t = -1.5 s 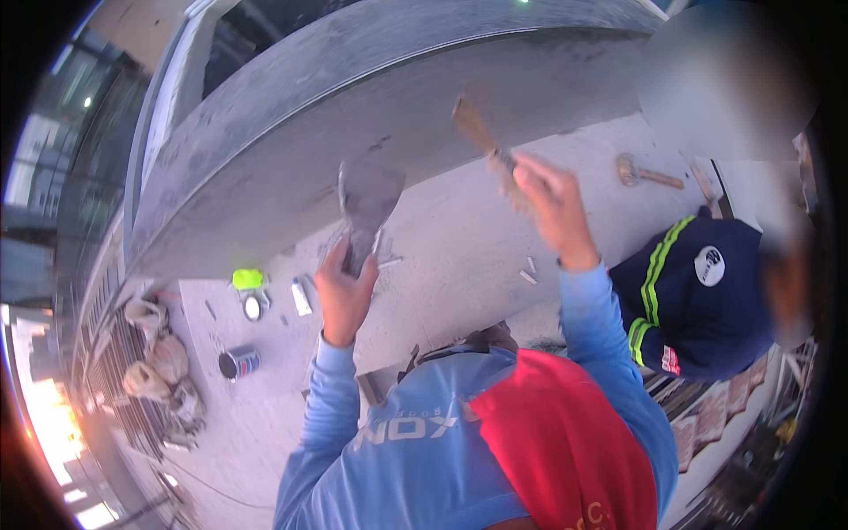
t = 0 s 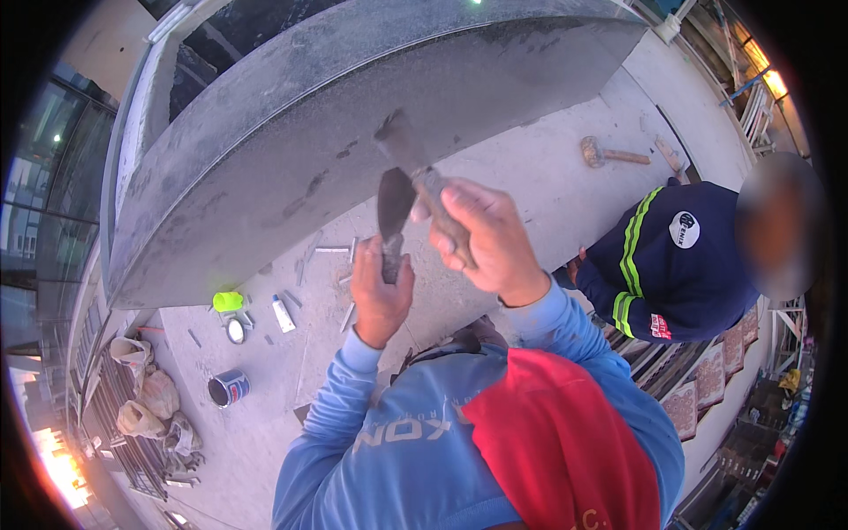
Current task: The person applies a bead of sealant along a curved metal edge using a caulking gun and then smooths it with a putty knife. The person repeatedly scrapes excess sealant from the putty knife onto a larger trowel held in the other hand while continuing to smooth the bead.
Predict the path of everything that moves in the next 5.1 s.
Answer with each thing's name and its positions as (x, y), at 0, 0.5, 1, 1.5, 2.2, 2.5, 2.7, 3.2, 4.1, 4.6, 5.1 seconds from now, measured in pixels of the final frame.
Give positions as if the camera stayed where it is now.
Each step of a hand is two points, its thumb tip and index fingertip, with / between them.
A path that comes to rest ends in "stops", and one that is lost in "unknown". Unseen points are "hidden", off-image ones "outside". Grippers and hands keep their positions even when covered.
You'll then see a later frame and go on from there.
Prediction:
wide metal scraper: (394, 220) (371, 212) (355, 197) (368, 212) (331, 328) (329, 347) (326, 344) (334, 328) (339, 314) (345, 306) (347, 300)
narrow putty knife with wooden handle: (424, 183) (427, 220) (414, 244) (454, 208) (526, 68) (504, 57) (492, 60) (494, 58) (494, 34) (525, 16) (550, 53)
left hand: (399, 257)/(376, 232) (406, 249)/(380, 235) (391, 238)/(365, 221) (393, 259)/(383, 248) (334, 349)/(324, 336) (332, 369)/(322, 356) (331, 367)/(321, 354) (336, 351)/(328, 338) (343, 337)/(333, 323) (350, 330)/(339, 317) (348, 323)/(339, 311)
right hand: (452, 198)/(422, 204) (451, 230)/(424, 247) (439, 241)/(410, 253) (469, 220)/(443, 224) (525, 90)/(529, 69) (498, 79)/(510, 59) (484, 82)/(495, 61) (488, 82)/(498, 61) (519, 49)/(502, 27) (551, 18)/(529, 10) (546, 63)/(551, 52)

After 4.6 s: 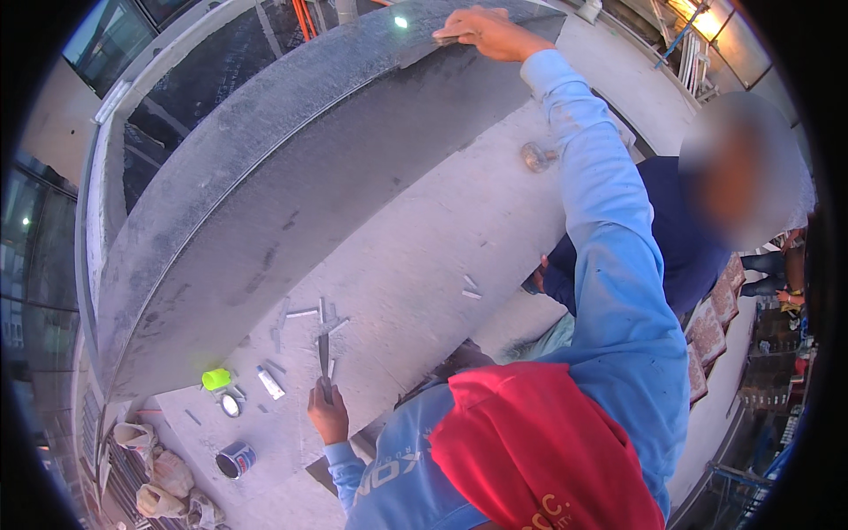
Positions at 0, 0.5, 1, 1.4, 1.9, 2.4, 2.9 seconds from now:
wide metal scraper: (325, 366) (324, 360) (318, 373) (322, 349) (333, 354) (361, 302) (408, 343)
narrow putty knife with wooden handle: (435, 45) (467, 75) (407, 99) (481, 92) (435, 91) (419, 207) (433, 250)
left hand: (334, 388)/(321, 377) (331, 382)/(319, 372) (327, 394)/(316, 384) (330, 374)/(320, 362) (341, 377)/(328, 369) (350, 311)/(374, 299) (383, 311)/(411, 313)
right hand: (461, 39)/(437, 37) (465, 87)/(469, 73) (404, 122)/(410, 103) (473, 100)/(477, 88) (434, 108)/(439, 94) (417, 237)/(404, 205) (433, 295)/(423, 262)

